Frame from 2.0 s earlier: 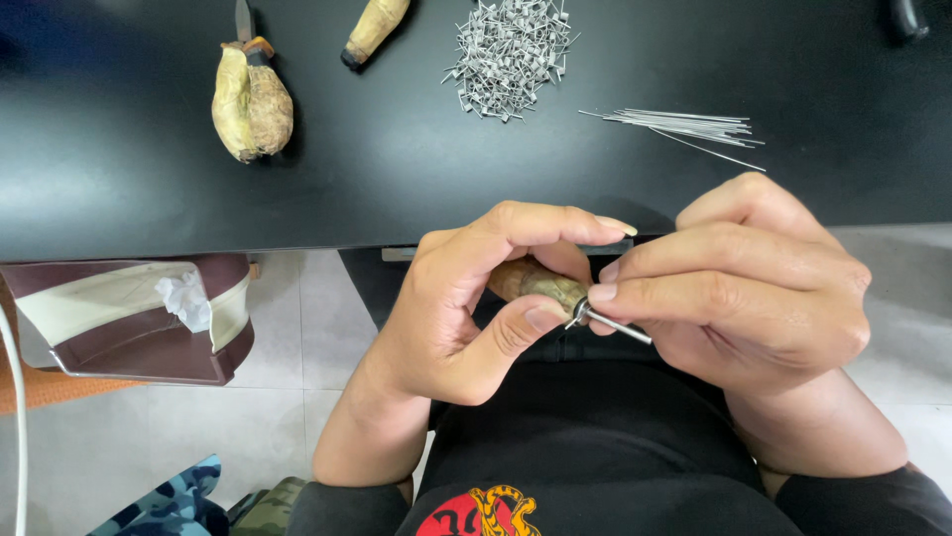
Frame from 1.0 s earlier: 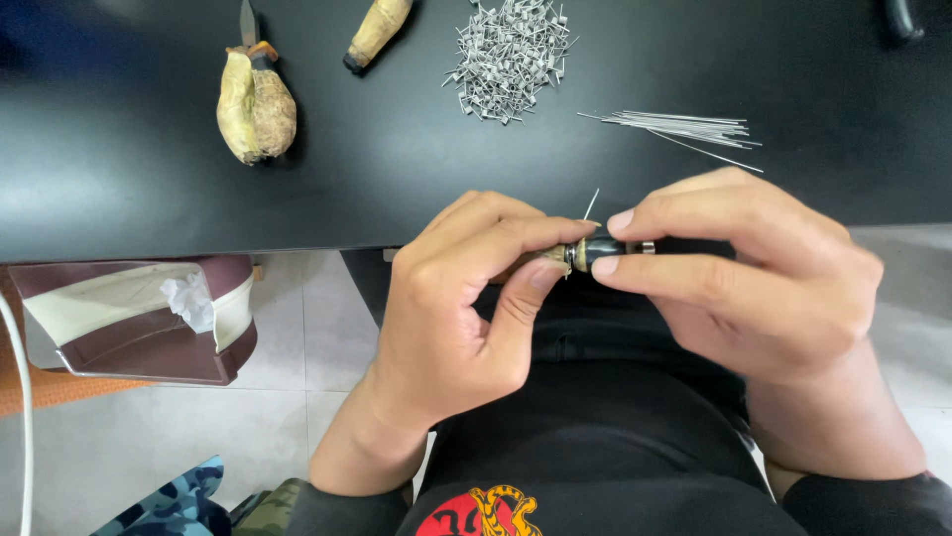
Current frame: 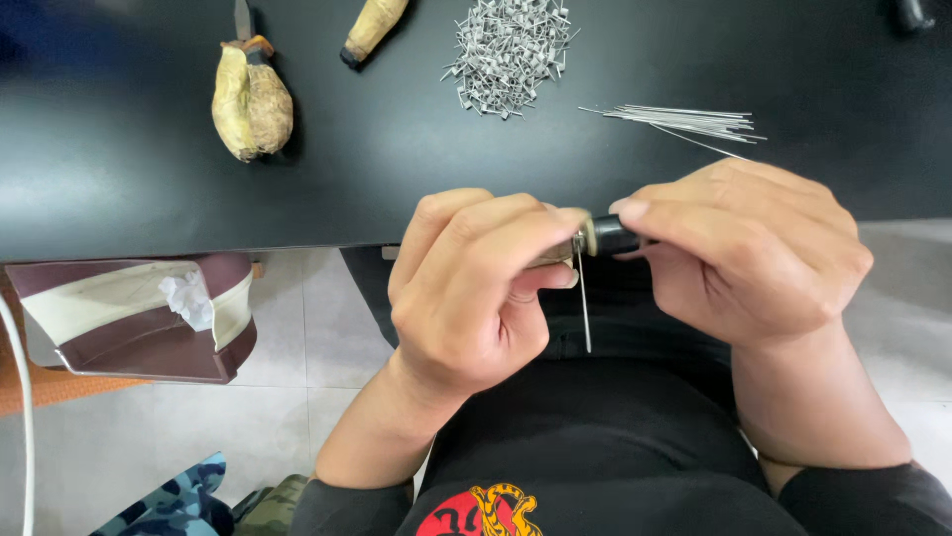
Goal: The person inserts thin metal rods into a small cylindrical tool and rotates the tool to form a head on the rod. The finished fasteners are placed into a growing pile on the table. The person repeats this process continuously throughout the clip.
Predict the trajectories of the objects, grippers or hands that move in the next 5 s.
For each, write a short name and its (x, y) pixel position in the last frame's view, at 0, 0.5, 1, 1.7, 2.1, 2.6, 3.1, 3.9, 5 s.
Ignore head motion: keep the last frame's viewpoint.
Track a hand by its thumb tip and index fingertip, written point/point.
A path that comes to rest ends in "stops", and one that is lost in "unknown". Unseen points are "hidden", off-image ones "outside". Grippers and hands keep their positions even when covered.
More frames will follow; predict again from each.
wooden-handled tool with metal pin: (538, 253) (532, 247) (530, 243) (539, 234) (519, 210) (436, 161) (474, 178) (541, 278) (530, 227)
black cylindrical winding tool: (619, 234) (616, 229) (614, 223) (619, 219) (635, 184) (700, 145) (707, 122) hidden (650, 204)
thin metal rod: (583, 298) (575, 268) (573, 250) (584, 222) (565, 193) hidden hidden hidden hidden
thin metal rod: hidden hidden hidden hidden hidden hidden (648, 97) (588, 291) (567, 174)
left hand: (544, 241)/(565, 222) (542, 210)/(586, 201) (534, 202)/(586, 197) (555, 215)/(548, 243) (538, 215)/(513, 167) (471, 118)/(451, 101) (486, 170)/(506, 117) (551, 284)/(599, 208) (534, 215)/(570, 186)
right hand: (637, 214)/(633, 213) (629, 199)/(636, 216) (591, 230)/(628, 214) (636, 221)/(616, 232) (624, 186)/(587, 147) (646, 119)/(656, 118) (666, 96)/(676, 109) (642, 221)/(598, 283) (637, 196)/(644, 206)

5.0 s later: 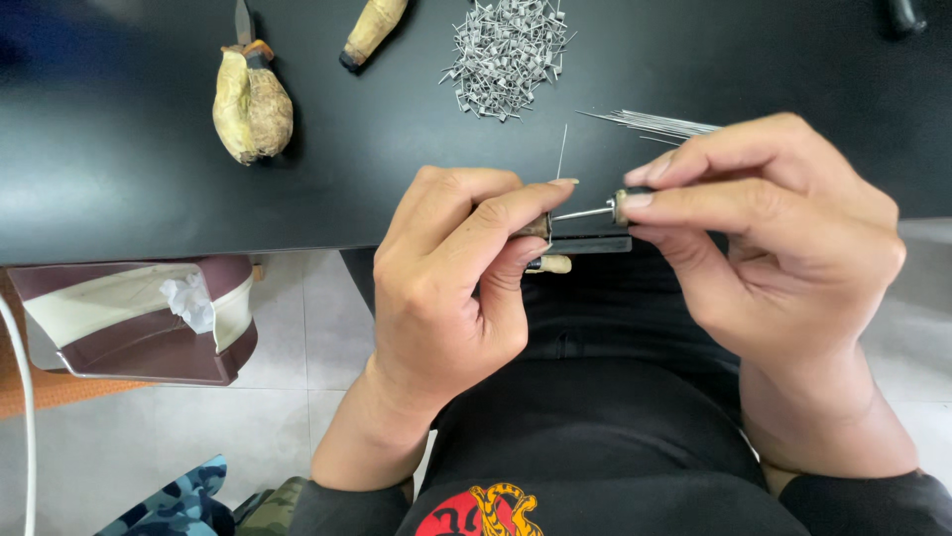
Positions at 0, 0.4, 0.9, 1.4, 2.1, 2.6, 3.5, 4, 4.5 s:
wooden-handled tool with metal pin: (524, 229) (539, 254) (537, 254) (529, 241) (529, 238) (528, 240) (498, 191) (442, 156) (460, 164)
black cylindrical winding tool: (643, 205) (611, 243) (618, 232) (605, 223) (604, 222) (610, 222) (668, 150) hidden hidden
thin metal rod: (559, 176) (584, 294) (578, 251) (568, 230) (568, 237) (573, 231) (542, 172) hidden hidden
left hand: (527, 217)/(563, 188) (558, 254)/(583, 212) (523, 219)/(587, 207) (526, 218)/(549, 219) (520, 208)/(583, 197) (519, 197)/(580, 192) (516, 190)/(493, 154) (477, 118)/(458, 108) (469, 160)/(482, 110)
right hand: (630, 197)/(637, 207) (608, 256)/(631, 236) (657, 231)/(637, 249) (631, 220)/(634, 240) (635, 202)/(614, 256) (642, 187)/(647, 264) (655, 165)/(649, 143) (646, 111)/(653, 133) (639, 114)/(655, 132)

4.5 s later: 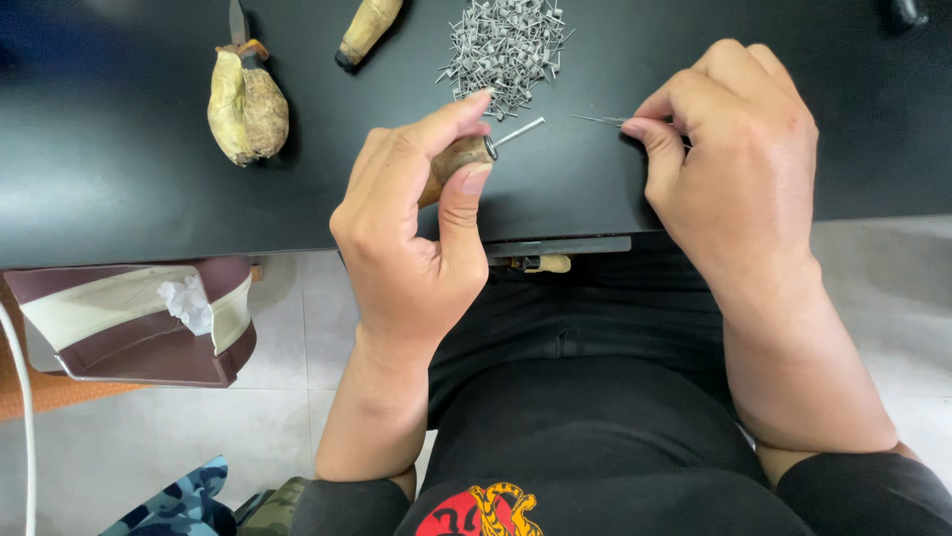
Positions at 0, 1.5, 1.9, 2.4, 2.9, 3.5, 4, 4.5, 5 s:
wooden-handled tool with metal pin: (458, 161) (546, 268) (528, 233) (549, 264) (544, 267) (539, 256) (533, 243) (521, 226) (528, 225)
black cylindrical winding tool: hidden (743, 222) (651, 211) (617, 251) (632, 246) (622, 237) (617, 225) (604, 211) (610, 206)
thin metal rod: (631, 122) (612, 211) (564, 164) (595, 315) (587, 290) (579, 265) (579, 233) (567, 208) (572, 216)
left hand: (468, 157)/(480, 106) (541, 265)/(602, 231) (520, 217)/(565, 191) (561, 251)/(591, 215) (539, 232)/(609, 221) (535, 218)/(597, 209) (527, 209)/(574, 206) (519, 224)/(526, 218) (530, 220)/(540, 215)
right hand: (639, 109)/(656, 127) (637, 222)/(693, 198) (637, 213)/(658, 216) (652, 242)/(647, 236) (675, 225)/(652, 279) (648, 194)/(659, 288) (656, 191)/(650, 262) (626, 222)/(615, 188) (603, 214)/(595, 194)

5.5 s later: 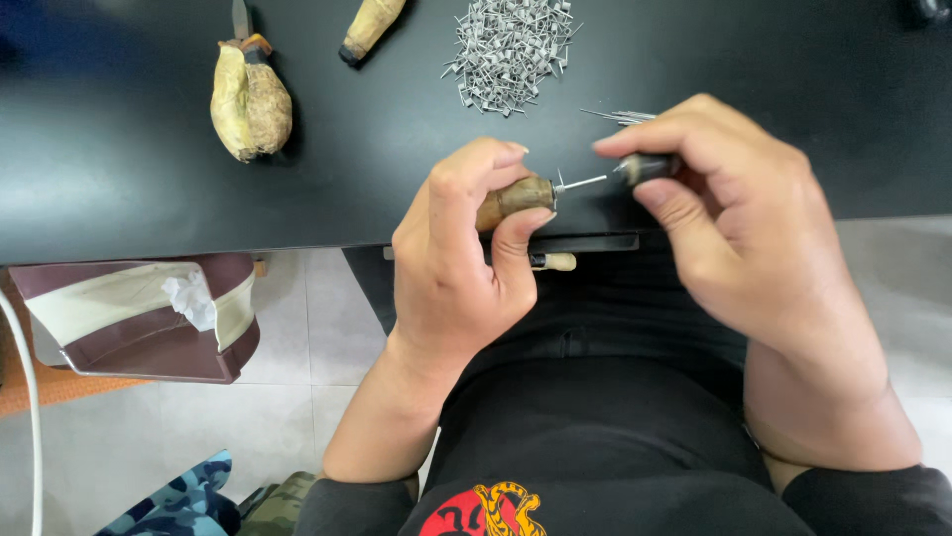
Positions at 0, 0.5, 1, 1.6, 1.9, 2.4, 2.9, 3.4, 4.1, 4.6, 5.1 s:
wooden-handled tool with metal pin: (515, 201) (454, 144) (488, 187) (552, 269) (553, 274) (531, 237) (531, 235) (553, 257) (541, 238) stops
black cylindrical winding tool: (652, 167) hidden hidden hidden hidden (673, 192) (651, 217) (618, 248) (623, 221) stops
thin metal rod: hidden hidden (667, 111) (602, 279) (599, 289) (570, 170) (566, 190) (598, 215) (580, 268) (582, 258) (587, 248)
left hand: (530, 201)/(511, 159) (482, 117)/(464, 104) (498, 183)/(520, 141) (564, 269)/(609, 203) (564, 285)/(610, 211) (526, 229)/(564, 189) (535, 227)/(565, 206) (570, 264)/(593, 219) (533, 204)/(600, 193) (530, 207)/(605, 194) (542, 206)/(608, 193)
right hand: (651, 181)/(605, 155) (667, 122)/(675, 130) (689, 109)/(700, 122) (621, 222)/(609, 271) (627, 255)/(607, 279) (664, 204)/(666, 169) (662, 196)/(659, 215) (629, 241)/(636, 246) (652, 228)/(610, 204) (662, 203)/(629, 258) (675, 189)/(641, 266)

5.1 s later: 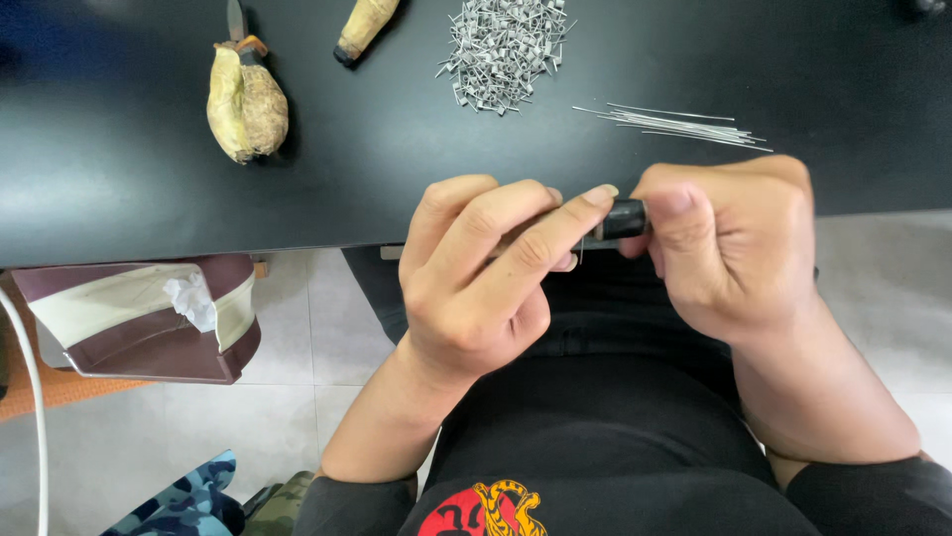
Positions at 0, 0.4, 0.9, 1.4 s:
wooden-handled tool with metal pin: (538, 234) (540, 233) (545, 226) (496, 179)
black cylindrical winding tool: (623, 219) (621, 216) (620, 212) (680, 140)
thin metal rod: (580, 246) (582, 224) (588, 211) (541, 156)
left hand: (533, 205)/(600, 191) (544, 215)/(570, 201) (545, 204)/(551, 244) (521, 170)/(513, 163)
right hand: (667, 186)/(636, 263) (664, 202)/(668, 247) (648, 191)/(632, 250) (673, 158)/(657, 129)

